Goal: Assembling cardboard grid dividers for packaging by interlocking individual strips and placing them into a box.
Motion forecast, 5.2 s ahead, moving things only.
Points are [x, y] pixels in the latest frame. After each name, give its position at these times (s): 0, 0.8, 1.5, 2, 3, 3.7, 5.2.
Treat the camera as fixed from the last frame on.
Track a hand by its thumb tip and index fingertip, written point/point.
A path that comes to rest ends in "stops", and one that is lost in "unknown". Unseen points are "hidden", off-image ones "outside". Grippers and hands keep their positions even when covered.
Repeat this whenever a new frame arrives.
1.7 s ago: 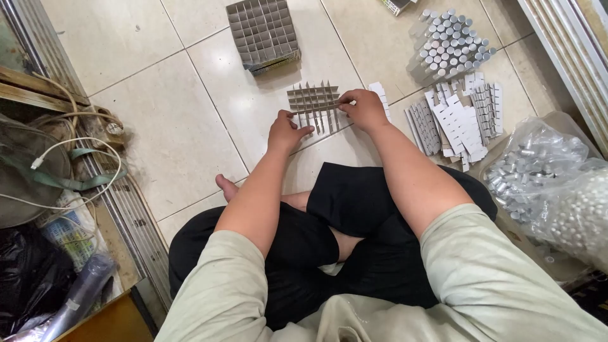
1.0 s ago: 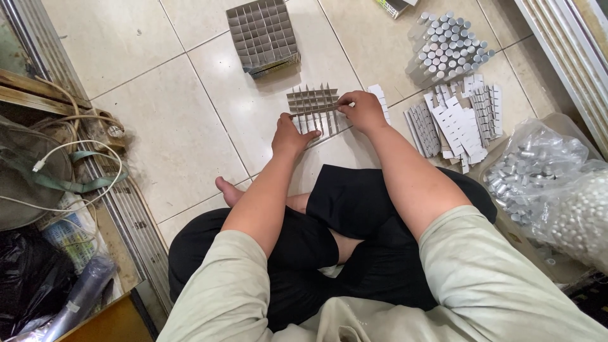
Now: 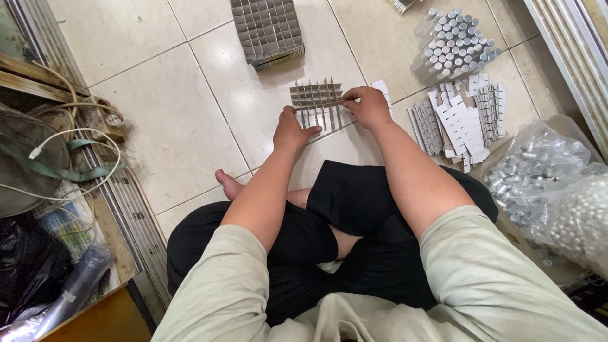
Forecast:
left hand: [321, 129]/[295, 112] [320, 130]/[293, 111] [321, 128]/[293, 110] [320, 129]/[293, 110] [305, 114]/[291, 113] [311, 122]/[289, 111] [307, 122]/[293, 114]

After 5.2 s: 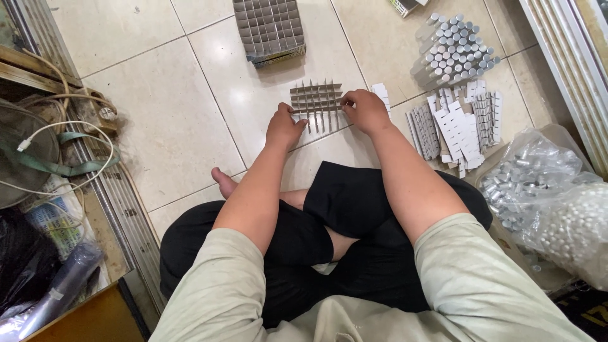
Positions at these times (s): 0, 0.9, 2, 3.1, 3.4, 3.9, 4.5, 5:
left hand: [305, 122]/[292, 114] [303, 120]/[293, 111] [298, 116]/[296, 114] [314, 123]/[298, 113] [314, 124]/[297, 113] [324, 128]/[295, 112] [320, 128]/[295, 111] [319, 128]/[294, 111]

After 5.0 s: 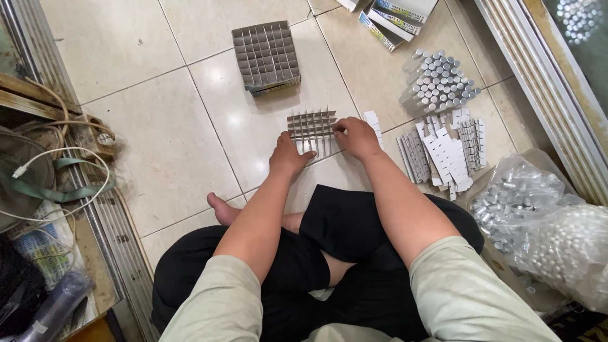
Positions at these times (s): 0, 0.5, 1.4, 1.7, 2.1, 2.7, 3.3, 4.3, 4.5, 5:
left hand: [313, 154]/[289, 136] [313, 153]/[290, 136] [312, 152]/[289, 136] [311, 153]/[289, 137] [312, 153]/[289, 137] [312, 154]/[288, 137] [310, 153]/[289, 138] [301, 148]/[284, 138] stops
right hand: [337, 133]/[335, 130] [333, 137]/[338, 130] [333, 140]/[339, 140] [333, 140]/[339, 139] [329, 139]/[333, 138] [327, 143]/[331, 143] [319, 146]/[323, 146] [338, 131]/[340, 128] [339, 132]/[340, 129] [339, 125]/[337, 126]

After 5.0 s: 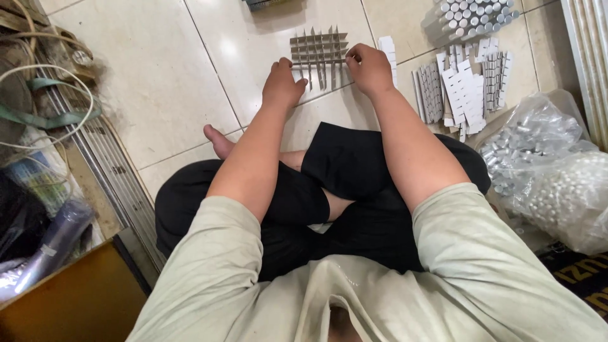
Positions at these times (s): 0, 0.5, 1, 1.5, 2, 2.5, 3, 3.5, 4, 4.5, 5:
left hand: [305, 79]/[291, 66] [306, 84]/[292, 73] [307, 84]/[292, 71] [307, 84]/[291, 71] [306, 84]/[292, 70] [307, 84]/[291, 71] [305, 83]/[295, 71] [295, 81]/[298, 70] [296, 85]/[301, 75] [299, 86]/[303, 80] [300, 89]/[303, 81]
right hand: [350, 57]/[347, 58] [352, 60]/[351, 57] [351, 60]/[352, 58] [343, 67]/[342, 65] [353, 65]/[353, 64] [346, 73]/[352, 74] [345, 72]/[351, 69] [347, 70]/[351, 67] [351, 71]/[353, 70] [349, 69]/[351, 67] [351, 66]/[352, 63]

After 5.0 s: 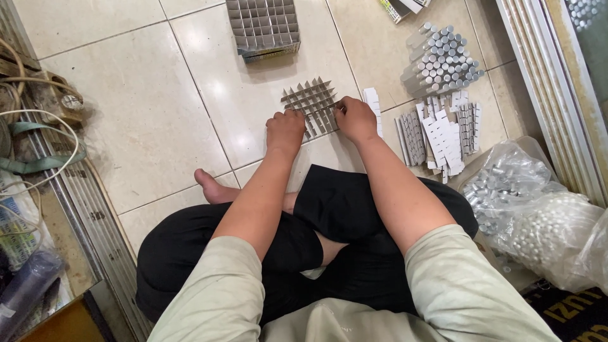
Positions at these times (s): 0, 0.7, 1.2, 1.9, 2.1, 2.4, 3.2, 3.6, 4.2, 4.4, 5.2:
slotted cardboard strip with white face: [374, 111] [374, 111] [374, 111] [374, 111] [374, 111] [374, 111] [378, 123] [379, 125] [371, 113] [370, 116] [375, 125]
left hand: [289, 130]/[292, 123] [292, 126]/[294, 122] [291, 126]/[294, 123] [290, 133]/[281, 132] [293, 132]/[284, 126] [292, 125]/[281, 121] [290, 125]/[278, 120] [282, 146]/[271, 139] [285, 145]/[276, 139] [288, 146]/[276, 139] [297, 152]/[285, 142]
right hand: [338, 111]/[339, 108] [339, 114]/[341, 113] [344, 112]/[348, 101] [353, 108]/[351, 96] [344, 109]/[339, 102] [336, 114]/[333, 113] [368, 134]/[384, 129] [367, 136]/[383, 129] [370, 131]/[378, 131] [370, 132]/[379, 131] [373, 134]/[383, 133]

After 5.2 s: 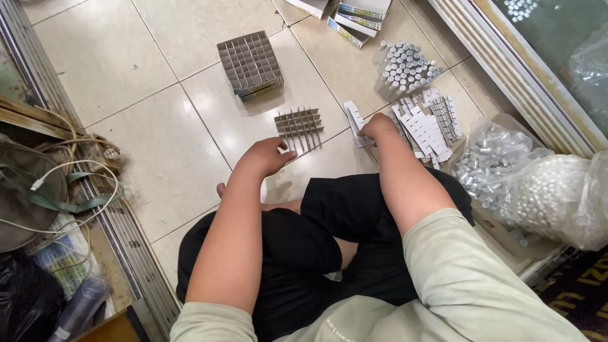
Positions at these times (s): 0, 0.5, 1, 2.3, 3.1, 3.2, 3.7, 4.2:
slotted cardboard strip with white face: [356, 123] [358, 120] [353, 122] [301, 116] [304, 125] [305, 127] stops
left hand: [294, 154]/[284, 150] [299, 150]/[291, 146] [294, 149]/[286, 148] [295, 124]/[291, 116] [289, 146]/[282, 147] [293, 149]/[285, 152] stops
right hand: [361, 135]/[370, 133] [362, 133]/[370, 133] [352, 140]/[369, 134] [329, 120]/[324, 120] [331, 123]/[328, 122] [331, 124]/[328, 123] stops

